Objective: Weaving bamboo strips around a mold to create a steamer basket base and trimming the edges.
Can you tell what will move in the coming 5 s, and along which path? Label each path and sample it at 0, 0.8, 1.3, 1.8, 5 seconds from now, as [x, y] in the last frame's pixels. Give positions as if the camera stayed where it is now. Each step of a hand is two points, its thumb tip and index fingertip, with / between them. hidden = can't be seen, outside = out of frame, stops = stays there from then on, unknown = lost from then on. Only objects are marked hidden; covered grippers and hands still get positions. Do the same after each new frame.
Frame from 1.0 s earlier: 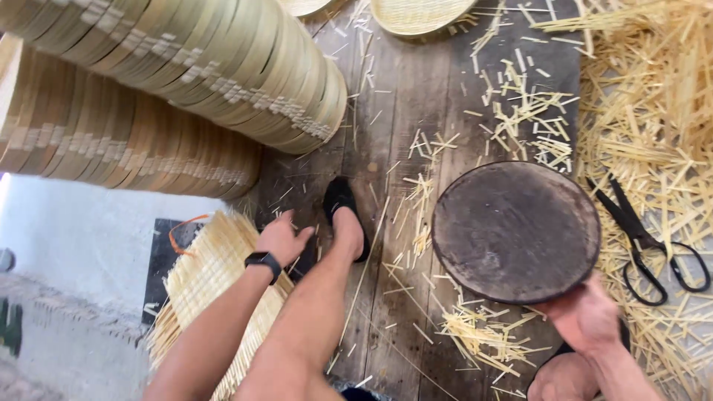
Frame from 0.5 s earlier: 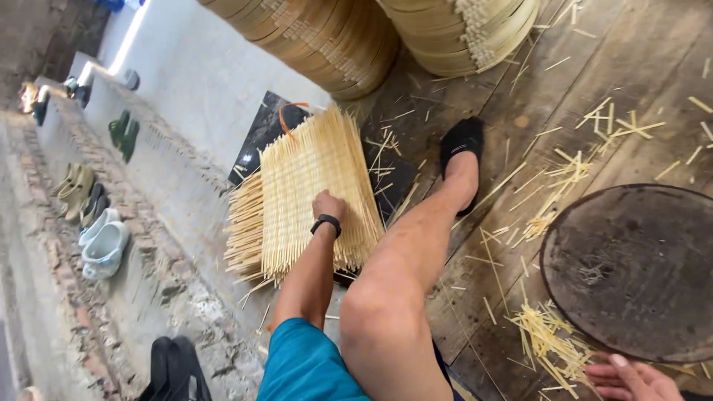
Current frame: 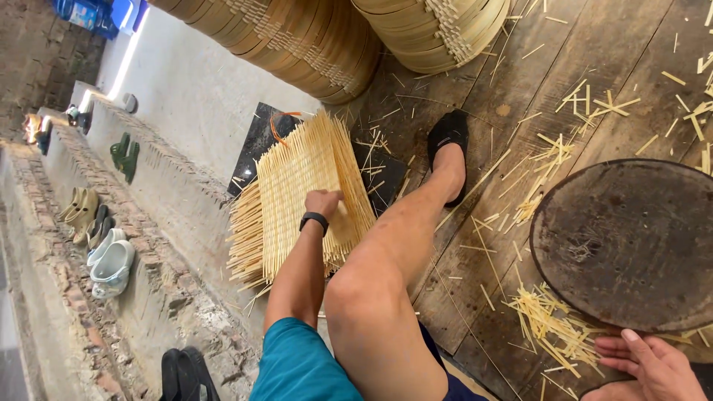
square woven bamboo mat: [309, 189] [309, 189] [317, 186] [669, 174] outside
left hand: [341, 194]/[333, 202] [350, 185]/[324, 192] [298, 179]/[295, 183] [477, 265]/[520, 230] outside
right hand: [626, 330]/[611, 342] [637, 325]/[620, 332] [640, 331]/[622, 338] outside unknown

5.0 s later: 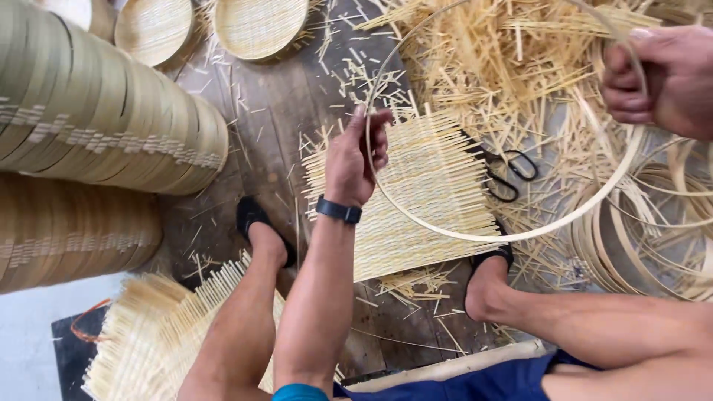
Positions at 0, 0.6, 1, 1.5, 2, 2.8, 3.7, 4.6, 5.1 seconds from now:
thin bamboo hoop: [505, 111] [477, 199] [459, 186] [440, 200] [456, 219] [446, 186] [459, 214] [387, 130] [398, 125]
left hand: [347, 111]/[381, 111] [366, 137]/[374, 169] [349, 148]/[359, 177] [337, 147]/[363, 162] [368, 144]/[373, 175] [333, 156]/[341, 185] [344, 117]/[374, 177] [289, 166]/[310, 160] [303, 171]/[316, 197]

